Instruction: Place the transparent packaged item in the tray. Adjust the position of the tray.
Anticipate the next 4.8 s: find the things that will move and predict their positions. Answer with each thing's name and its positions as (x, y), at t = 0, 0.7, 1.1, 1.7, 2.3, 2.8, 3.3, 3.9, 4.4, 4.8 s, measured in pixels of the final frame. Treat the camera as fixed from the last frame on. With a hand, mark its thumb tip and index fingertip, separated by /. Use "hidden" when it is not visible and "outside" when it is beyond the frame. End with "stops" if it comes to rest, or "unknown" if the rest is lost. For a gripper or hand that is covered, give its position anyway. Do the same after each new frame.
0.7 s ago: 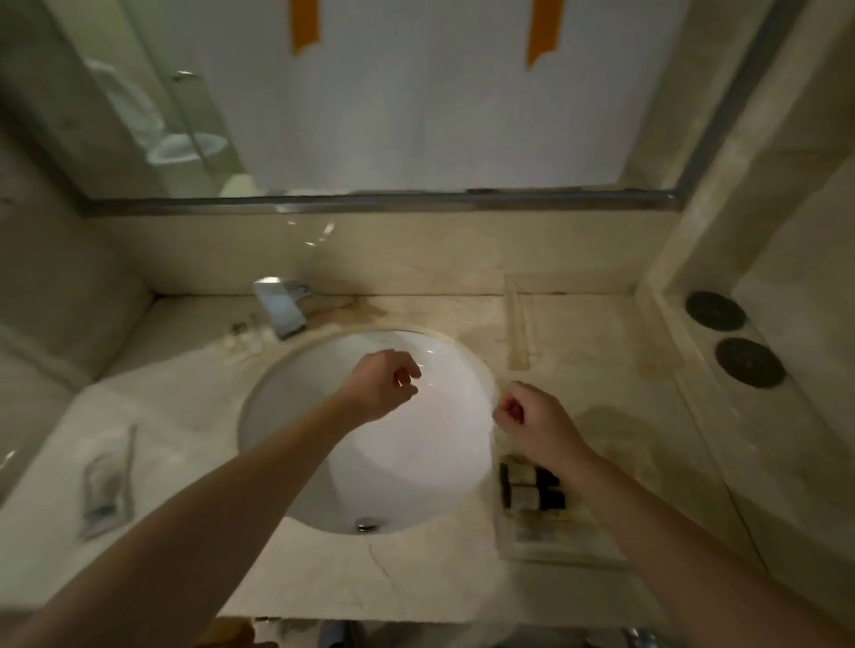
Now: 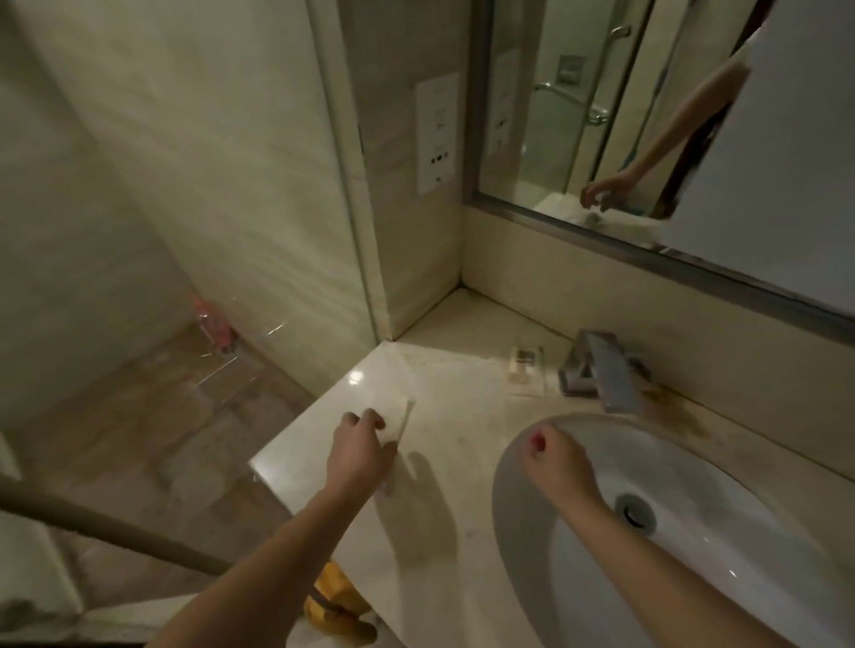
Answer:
razor in translucent packet: (393, 441) (379, 424) (459, 375) outside outside outside outside stops
soap in clear wrapper: (525, 369) (517, 366) (525, 347) outside outside outside outside outside outside outside
left hand: (396, 441)/(381, 422) (400, 404)/(383, 388) (469, 364)/(472, 357) outside outside outside outside outside outside outside
right hand: (524, 449)/(531, 451) (515, 372)/(536, 365) (509, 364)/(513, 350) outside outside outside outside outside outside outside

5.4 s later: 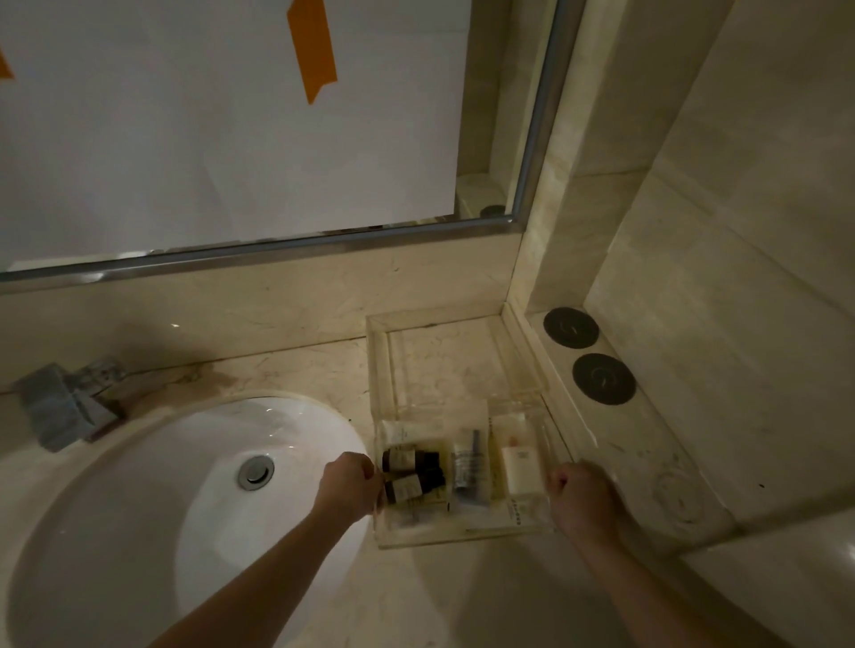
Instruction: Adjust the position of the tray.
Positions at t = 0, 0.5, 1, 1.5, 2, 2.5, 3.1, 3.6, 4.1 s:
clear acrylic toiletry tray: (465, 474) (468, 483) (467, 485) (465, 463) (462, 441) (459, 415) (460, 405) (457, 393) (454, 381)
left hand: (374, 473)/(378, 491) (372, 481)/(376, 498) (374, 483)/(377, 497) (374, 466)/(377, 480) (380, 441)/(381, 455) (379, 426)/(384, 434) (394, 417)/(385, 437) (419, 410)/(375, 414) (417, 404)/(369, 404)
right hand: (554, 481)/(551, 495) (559, 481)/(554, 491) (561, 486)/(556, 501) (556, 462)/(550, 473) (553, 435)/(543, 449) (542, 420)/(536, 418) (537, 436)/(531, 435) (530, 430)/(530, 427) (525, 416)/(524, 414)

